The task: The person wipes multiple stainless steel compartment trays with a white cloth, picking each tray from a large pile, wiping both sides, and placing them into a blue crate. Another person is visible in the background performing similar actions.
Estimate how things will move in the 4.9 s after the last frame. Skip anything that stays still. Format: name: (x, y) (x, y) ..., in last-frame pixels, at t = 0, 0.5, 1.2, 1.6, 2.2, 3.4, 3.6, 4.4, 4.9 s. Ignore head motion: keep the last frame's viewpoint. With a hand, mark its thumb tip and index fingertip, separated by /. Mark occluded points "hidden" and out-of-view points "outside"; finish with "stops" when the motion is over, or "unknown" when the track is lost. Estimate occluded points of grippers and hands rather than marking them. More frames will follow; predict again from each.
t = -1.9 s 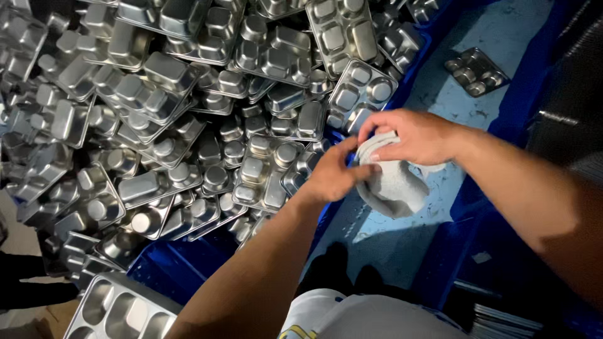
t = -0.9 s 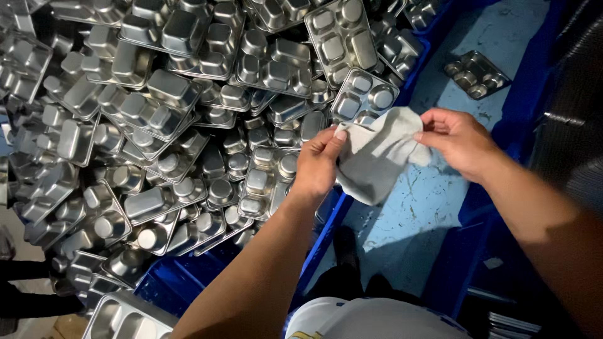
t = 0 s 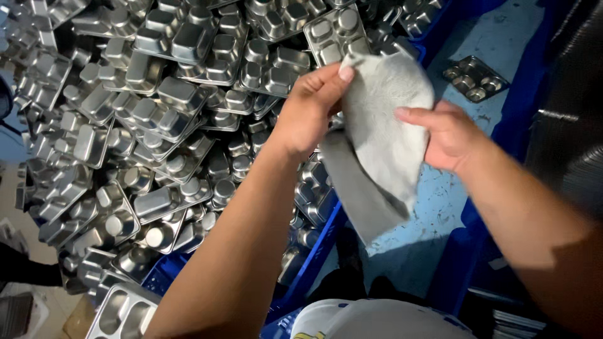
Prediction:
white cloth: (382, 141) (379, 155) (386, 185) (393, 195) (385, 212) (380, 207) (384, 177) (370, 140) (234, 219)
steel compartment tray: (316, 191) (316, 191) (316, 191) (316, 191) (316, 191) (311, 167) (316, 138) (352, 267) outside
left hand: (348, 70)/(366, 74) (350, 139)/(362, 142) (381, 211)/(384, 182) (340, 187)/(335, 182) (389, 205)/(395, 209) (292, 168)/(292, 181) (273, 161)/(279, 169) (319, 145)/(360, 148) (210, 201)/(277, 187)
right hand: (402, 111)/(384, 99) (408, 136)/(404, 137) (392, 191)/(392, 177) (408, 171)/(410, 160) (390, 213)/(380, 195) (395, 200)/(390, 200) (396, 157)/(379, 154) (365, 159)/(342, 150) (228, 248)/(214, 177)

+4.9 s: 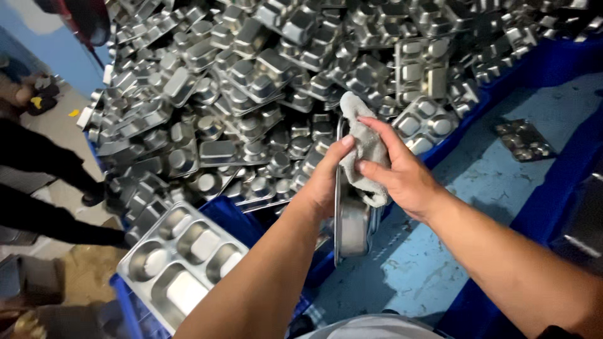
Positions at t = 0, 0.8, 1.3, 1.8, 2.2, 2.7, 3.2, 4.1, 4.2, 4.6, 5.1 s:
white cloth: (365, 149) (245, 199) (282, 221) (388, 178) (450, 159) (483, 207) (432, 147) (409, 258) (402, 282) (389, 250) (332, 208)
steel compartment tray: (354, 196) (241, 175) (260, 156) (325, 182) (369, 194) (388, 188) (371, 212) (366, 161) (364, 173) (371, 142) (346, 126)
left hand: (345, 137)/(378, 147) (234, 151)/(275, 154) (221, 126)/(254, 120) (273, 138)/(322, 126) (304, 160)/(352, 141) (290, 165)/(349, 139) (350, 215)/(381, 179) (373, 259)/(413, 165) (365, 276)/(421, 203) (301, 141)/(333, 139) (284, 132)/(302, 124)
right hand: (358, 165)/(357, 120) (264, 245)/(245, 195) (273, 224)/(301, 194) (386, 186)/(414, 166) (428, 183)/(449, 154) (500, 157)/(473, 148) (440, 119)/(432, 115) (430, 166)/(388, 180) (425, 166)/(393, 178) (417, 175)/(409, 180) (327, 219)/(328, 211)

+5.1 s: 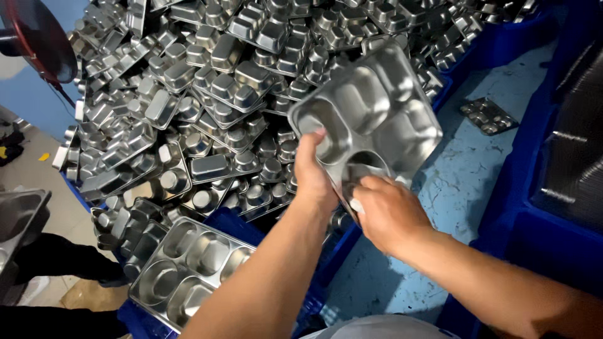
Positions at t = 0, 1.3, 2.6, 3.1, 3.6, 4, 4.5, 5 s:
white cloth: (363, 200) (379, 181) (303, 193) (376, 178) (389, 161) (386, 177) (381, 155) (352, 115)
steel compartment tray: (367, 127) (392, 183) (246, 264) (220, 247) stops
steel compartment tray: (330, 171) (330, 171) (330, 171) (330, 171) (330, 171) (334, 165) (360, 142) (352, 131)
left hand: (316, 134)/(328, 127) (345, 170)/(366, 169) (254, 229)/(226, 221) (364, 165)/(363, 164) (363, 171)/(351, 172) (333, 172)/(312, 159) (352, 166)/(338, 157) (335, 103)/(354, 108)
right hand: (360, 209)/(359, 203) (362, 157)/(368, 149) (296, 174)/(294, 175) (373, 156)/(379, 167) (392, 157)/(386, 160) (390, 173)/(387, 175) (382, 148)/(373, 151) (357, 112)/(346, 108)

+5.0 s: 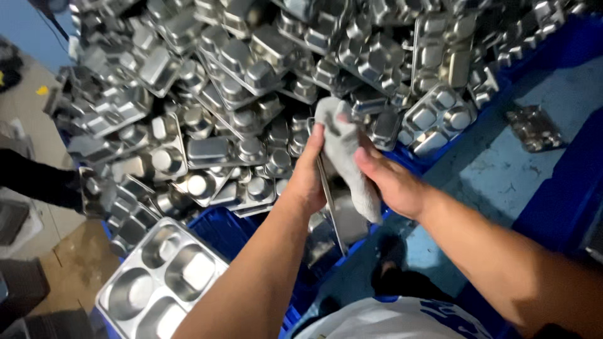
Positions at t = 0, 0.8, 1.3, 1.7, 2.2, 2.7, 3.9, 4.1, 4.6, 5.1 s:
white cloth: (346, 155) (410, 267) (509, 178) (564, 164) (594, 131) (533, 190) (415, 270) (398, 275) (436, 210) (406, 208)
steel compartment tray: (339, 188) (377, 203) (488, 210) (559, 213) (526, 218) (525, 226) (447, 182) (404, 166) (381, 222) (373, 295)
left hand: (321, 128)/(354, 132) (333, 131)/(366, 119) (416, 160)/(455, 140) (459, 182)/(500, 165) (481, 190)/(506, 172) (416, 168)/(458, 137) (380, 235)/(361, 157) (329, 177)/(364, 165) (308, 218)/(345, 201) (300, 265)/(333, 250)
right hand: (354, 156)/(338, 136) (404, 266)/(417, 206) (488, 209)/(504, 172) (536, 179)/(575, 145) outside/(567, 103) (536, 122)/(505, 139) (480, 215)/(467, 209) (443, 215)/(442, 222) (403, 213)/(413, 204) (364, 225)/(381, 213)

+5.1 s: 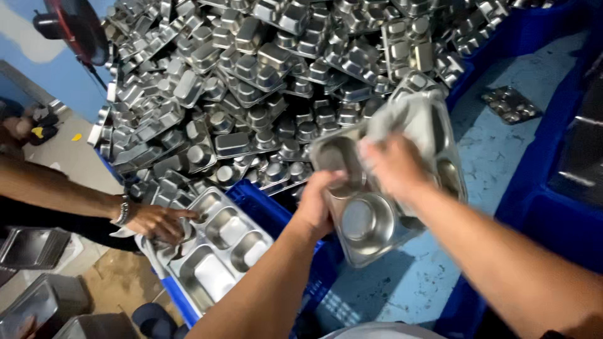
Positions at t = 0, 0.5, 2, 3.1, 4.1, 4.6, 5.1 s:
white cloth: (400, 127) (298, 210) (311, 235) (390, 182) (349, 118) (352, 136) (371, 77)
steel compartment tray: (386, 177) (278, 182) (217, 212) stops
steel compartment tray: hidden hidden hidden (326, 185) (341, 111) (336, 102) (372, 112)
left hand: (332, 170)/(354, 169) (218, 179)/(254, 172) (300, 211)/(311, 209) (349, 184)/(334, 178) (328, 86)/(347, 94) (327, 90)/(344, 88) (350, 71)/(384, 77)
right hand: (373, 143)/(384, 140) (286, 256)/(279, 225) (319, 210)/(320, 213) (394, 179)/(389, 180) (353, 129)/(342, 118) (350, 157)/(353, 122) (377, 96)/(374, 66)

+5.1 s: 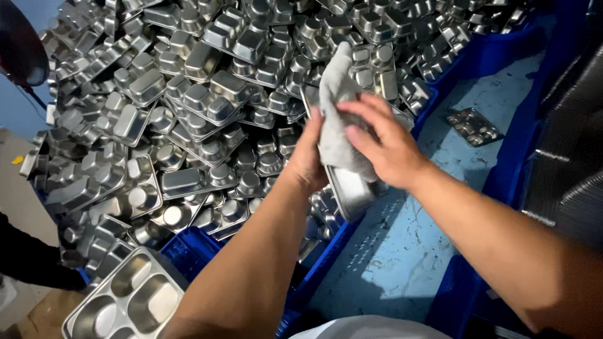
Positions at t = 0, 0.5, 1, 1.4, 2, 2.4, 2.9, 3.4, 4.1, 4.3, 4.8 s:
white cloth: (341, 118) (358, 170) (338, 157) (342, 196) (405, 156) (371, 95) (376, 226) (394, 215) (387, 157) (387, 185) (306, 208)
steel compartment tray: (344, 160) (333, 162) (298, 151) (293, 145) (332, 149) (342, 170) (360, 151) (326, 132) (365, 180) (359, 202) (358, 185)
left hand: (314, 108)/(355, 115) (321, 118)/(341, 120) (265, 109)/(295, 107) (247, 111)/(271, 106) (267, 114)/(311, 106) (351, 166)/(371, 118) (335, 208)/(375, 156) (271, 133)/(292, 129) (305, 164)/(329, 160) (306, 177)/(331, 177) (278, 158)/(309, 156)
right hand: (350, 142)/(343, 105) (352, 169)/(355, 127) (349, 202)/(342, 156) (352, 170)/(366, 149) (428, 102)/(406, 111) (400, 88)/(366, 101) (391, 142)/(373, 153) (373, 156)/(381, 160) (368, 143)/(397, 116) (368, 159)/(387, 142) (309, 222)/(309, 190)

